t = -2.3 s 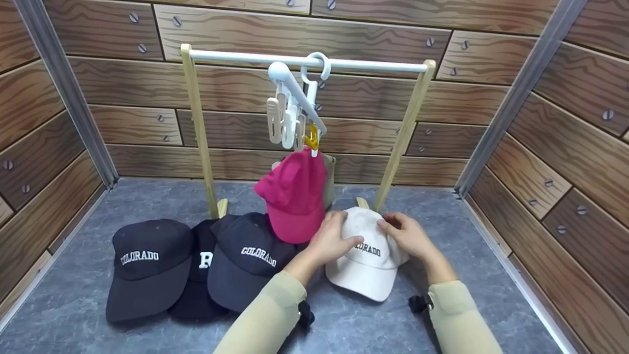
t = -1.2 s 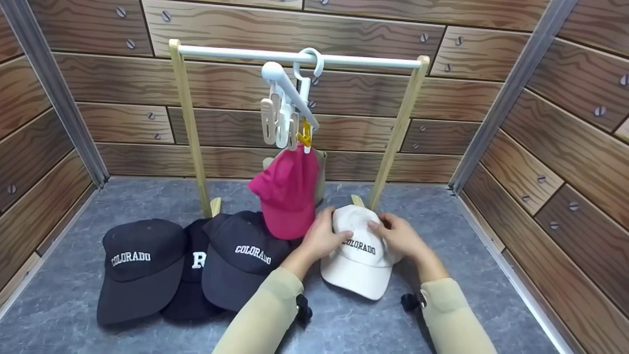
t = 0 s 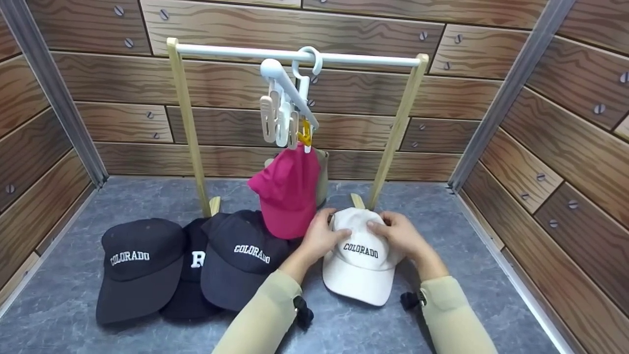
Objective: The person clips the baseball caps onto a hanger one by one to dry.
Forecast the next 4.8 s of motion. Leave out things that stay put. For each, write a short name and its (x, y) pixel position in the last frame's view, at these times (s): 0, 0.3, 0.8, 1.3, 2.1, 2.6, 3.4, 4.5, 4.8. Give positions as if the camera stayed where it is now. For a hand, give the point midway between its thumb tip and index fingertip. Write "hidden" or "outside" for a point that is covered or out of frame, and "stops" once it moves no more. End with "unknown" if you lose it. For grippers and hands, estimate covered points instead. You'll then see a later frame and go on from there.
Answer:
white Colorado baseball cap: (360, 256) (362, 257) (365, 258) (368, 259) (363, 258) (359, 256) (349, 254) (333, 254) (327, 253)
left hand: (350, 223) (352, 224) (357, 227) (360, 229) (359, 227) (356, 223) (350, 220) (337, 220) (332, 219)
right hand: (378, 229) (379, 229) (380, 228) (382, 227) (377, 224) (376, 224) (370, 221) (358, 223) (354, 223)

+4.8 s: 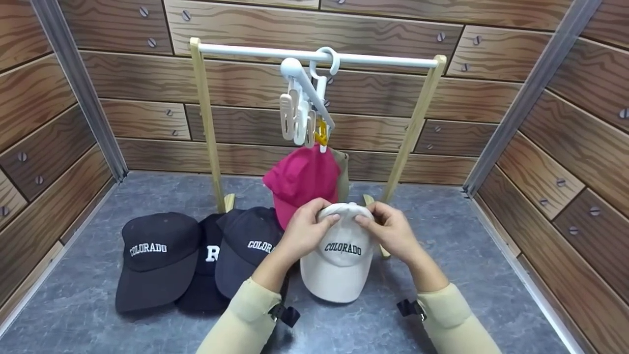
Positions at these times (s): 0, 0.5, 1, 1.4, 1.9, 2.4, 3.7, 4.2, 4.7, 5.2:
white Colorado baseball cap: (339, 253) (332, 248) (323, 241) (315, 237) (309, 233) (306, 231) (309, 217) (310, 212) (310, 206) (312, 202)
left hand: (345, 219) (338, 215) (330, 206) (321, 202) (314, 199) (311, 196) (312, 181) (315, 175) (315, 168) (316, 164)
right hand: (367, 223) (359, 218) (351, 211) (343, 206) (337, 202) (336, 200) (337, 184) (336, 179) (336, 173) (336, 169)

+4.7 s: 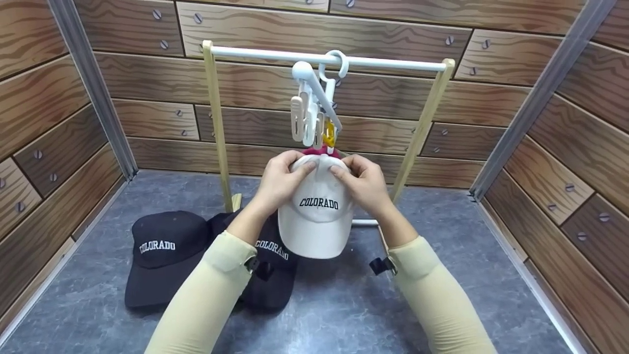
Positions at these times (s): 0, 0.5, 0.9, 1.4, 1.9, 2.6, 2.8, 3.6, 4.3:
right hand: (343, 175) (343, 171) (343, 168) (344, 165) (342, 165) (343, 151) (340, 146) (337, 142) (334, 143)

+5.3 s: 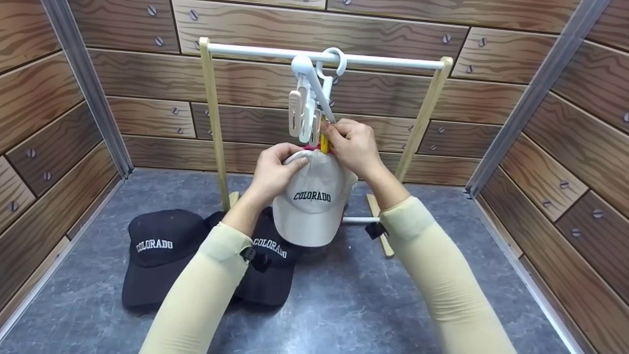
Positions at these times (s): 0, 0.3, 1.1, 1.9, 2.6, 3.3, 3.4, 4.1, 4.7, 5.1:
white Colorado baseball cap: (311, 198) (312, 197) (319, 197) (323, 193) (321, 191) (318, 190) stops
left hand: (317, 163) (318, 162) (319, 159) (319, 155) (319, 156) (317, 160) (316, 161) (305, 171) (294, 187) (295, 202)
right hand: (333, 141) (334, 141) (335, 141) (335, 140) (332, 138) (331, 149) (332, 151) (342, 162) (349, 179) (350, 193)

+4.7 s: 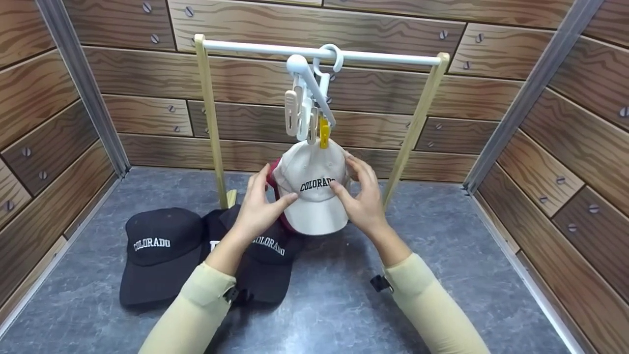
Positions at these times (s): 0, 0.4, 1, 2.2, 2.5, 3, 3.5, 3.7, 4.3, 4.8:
left hand: (292, 184) (292, 199) (299, 212) (303, 223) (304, 225) (302, 223) (294, 217) (290, 216) (280, 212) (278, 212)
right hand: (347, 176) (348, 190) (350, 202) (349, 211) (348, 214) (344, 220) (341, 228) (337, 233) (326, 248) (312, 246)

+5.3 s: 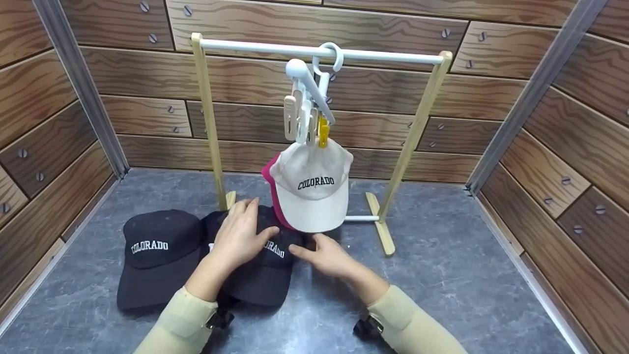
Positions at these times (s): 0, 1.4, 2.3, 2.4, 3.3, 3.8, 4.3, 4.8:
navy Colorado baseball cap: (260, 258) (258, 261) (254, 266) (254, 265) (250, 267) (245, 267) (245, 267) (250, 265)
left hand: (279, 217) (273, 216) (271, 217) (271, 217) (265, 219) stops
right hand: (306, 242) (290, 243) (285, 244) (285, 244) (278, 245) (274, 244) (278, 241) (283, 237)

